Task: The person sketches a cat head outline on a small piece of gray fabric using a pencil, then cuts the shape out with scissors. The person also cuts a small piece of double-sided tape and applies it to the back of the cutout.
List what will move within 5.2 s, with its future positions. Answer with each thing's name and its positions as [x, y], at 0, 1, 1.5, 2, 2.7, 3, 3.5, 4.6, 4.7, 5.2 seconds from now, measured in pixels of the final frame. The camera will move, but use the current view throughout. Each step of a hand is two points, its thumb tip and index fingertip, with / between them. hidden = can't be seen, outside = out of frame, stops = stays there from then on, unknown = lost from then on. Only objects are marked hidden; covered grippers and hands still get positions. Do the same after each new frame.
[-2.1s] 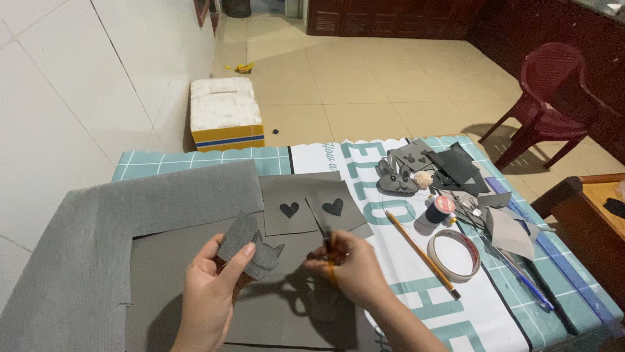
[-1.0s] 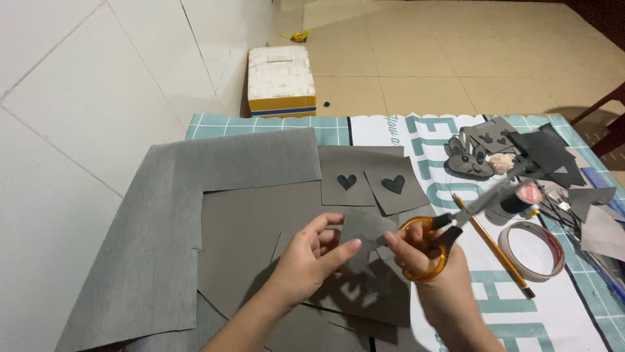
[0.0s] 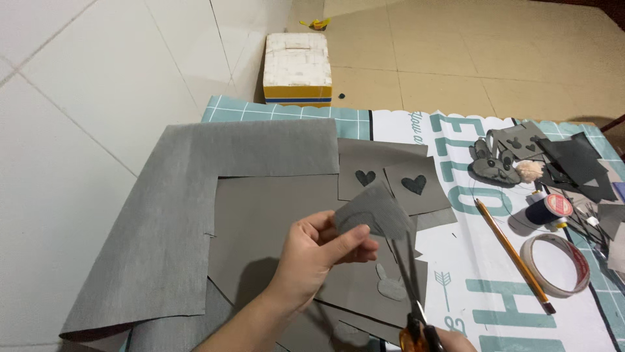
orange-handled scissors: [416, 308] [414, 298] [414, 298] [415, 301] [411, 304] [411, 305] [409, 303] [407, 303] stops
gray fabric cat head piece: [367, 221] [377, 237] [377, 239] [377, 240] [377, 250] [377, 250] [378, 252] stops
left hand: [360, 230]/[364, 229] [375, 248]/[376, 248] [375, 249]/[376, 250] [373, 250]/[375, 251] [375, 259]/[374, 264] [376, 257]/[373, 265] [378, 260]/[377, 267] [375, 254]/[376, 260] [379, 258]/[377, 262] [378, 260]/[377, 266]
right hand: [406, 337]/[410, 329] [417, 327]/[418, 342] [423, 330]/[418, 339] [418, 335]/[422, 347] [421, 336]/[417, 345] [422, 334]/[420, 348] [427, 332]/[417, 346] [422, 331]/[419, 347] [426, 331]/[421, 351] [425, 335]/[407, 319]

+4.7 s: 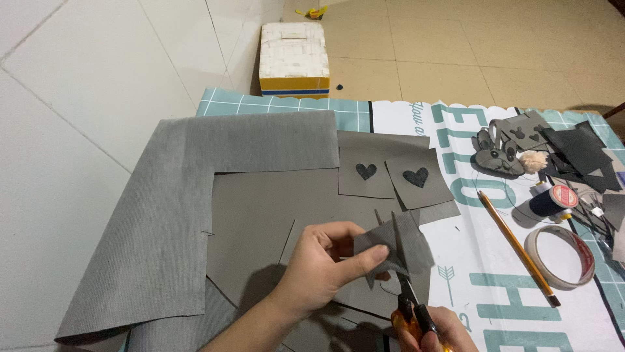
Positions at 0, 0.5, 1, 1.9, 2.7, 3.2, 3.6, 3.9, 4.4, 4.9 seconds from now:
orange-handled scissors: [407, 294] [407, 292] [406, 290] [397, 283] [402, 287] [404, 286] [403, 287] [404, 289] stops
gray fabric cat head piece: [380, 247] [381, 250] [381, 249] [374, 242] [371, 238] [375, 242] [372, 241] [371, 238] [376, 248] [374, 245]
right hand: [428, 323]/[423, 343] [427, 327]/[408, 311] [421, 324]/[408, 316] [405, 313]/[393, 332] [421, 317]/[407, 336] [416, 308]/[399, 322] [426, 321]/[412, 341] [422, 321]/[408, 336] [424, 326]/[400, 331] [418, 327]/[412, 341]

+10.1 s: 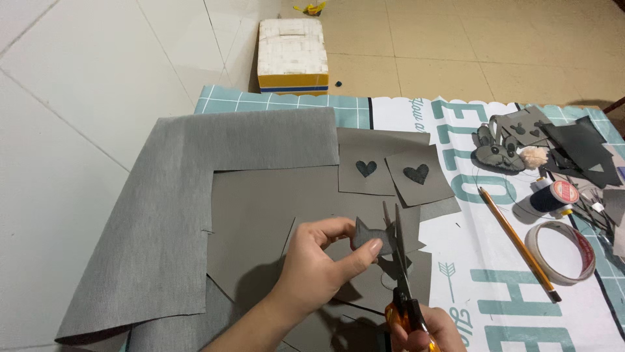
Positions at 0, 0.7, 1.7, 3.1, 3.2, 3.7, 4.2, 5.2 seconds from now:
orange-handled scissors: [403, 286] [398, 288] [399, 289] [396, 282] [397, 282] [401, 279] [445, 240] [464, 255]
gray fabric cat head piece: [371, 239] [367, 237] [366, 236] [376, 252] [377, 253] [378, 253] [382, 256] [377, 244]
gray fabric offcut: [393, 267] [385, 269] [383, 270] hidden hidden hidden hidden [340, 272]
left hand: [376, 248]/[373, 254] [379, 248]/[377, 255] [378, 249]/[373, 258] [385, 256]/[379, 262] [385, 256]/[379, 262] [388, 254]/[380, 264] [391, 275]/[384, 255] [362, 229]/[368, 232]
right hand: [419, 321]/[410, 338] [416, 322]/[408, 338] [419, 321]/[409, 337] [408, 314]/[393, 328] [406, 314]/[392, 328] [417, 306]/[398, 320] [407, 271]/[404, 272] [466, 283]/[490, 279]

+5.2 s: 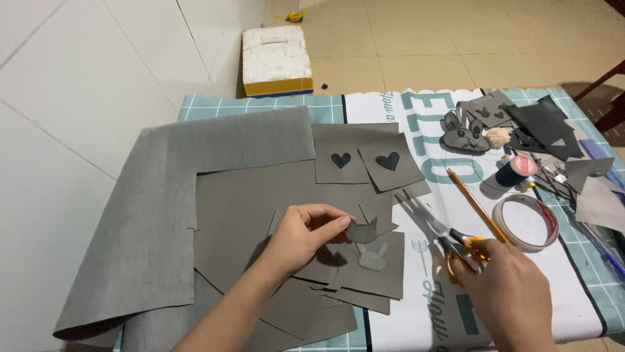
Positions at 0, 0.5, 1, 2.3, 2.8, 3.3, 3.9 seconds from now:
gray fabric cat head piece: [362, 232] [366, 233] [363, 211] [327, 208] [303, 232] [284, 227] [266, 222]
gray fabric offcut: [329, 262] hidden hidden [348, 254] [377, 243] [521, 217] [551, 193]
left hand: [346, 219]/[353, 222] [350, 220]/[357, 222] [353, 223]/[361, 208] [315, 205]/[316, 201] [290, 234]/[284, 227] [307, 242]/[295, 236] [249, 218]/[258, 218]
right hand: [453, 264]/[477, 259] [374, 246]/[383, 236] [362, 238]/[368, 216] [333, 268]/[348, 234] [383, 255]/[393, 252] [529, 227]/[530, 229] [564, 214]/[569, 205]

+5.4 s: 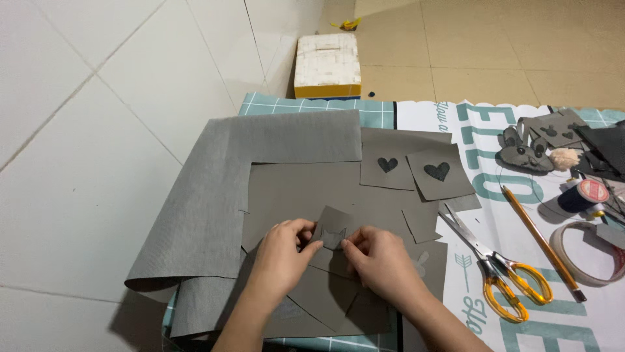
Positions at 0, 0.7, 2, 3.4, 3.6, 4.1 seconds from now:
gray fabric cat head piece: [333, 239] [322, 245] [339, 231] [342, 233] [342, 233] hidden
dark gray rectangular card: [376, 254] [371, 253] [385, 229] stops
light gray bunny cutout: [419, 266] [411, 261] [419, 229] stops
left hand: [321, 244]/[310, 227] [319, 247]/[314, 240] [336, 238]/[320, 207] [338, 246]/[333, 219] [328, 227]/[325, 203] [334, 239]/[333, 222]
right hand: [343, 244]/[350, 253] [450, 258]/[461, 262] [418, 242]/[437, 227] [494, 211]/[495, 213] [512, 243]/[515, 239] [556, 286]/[557, 271]

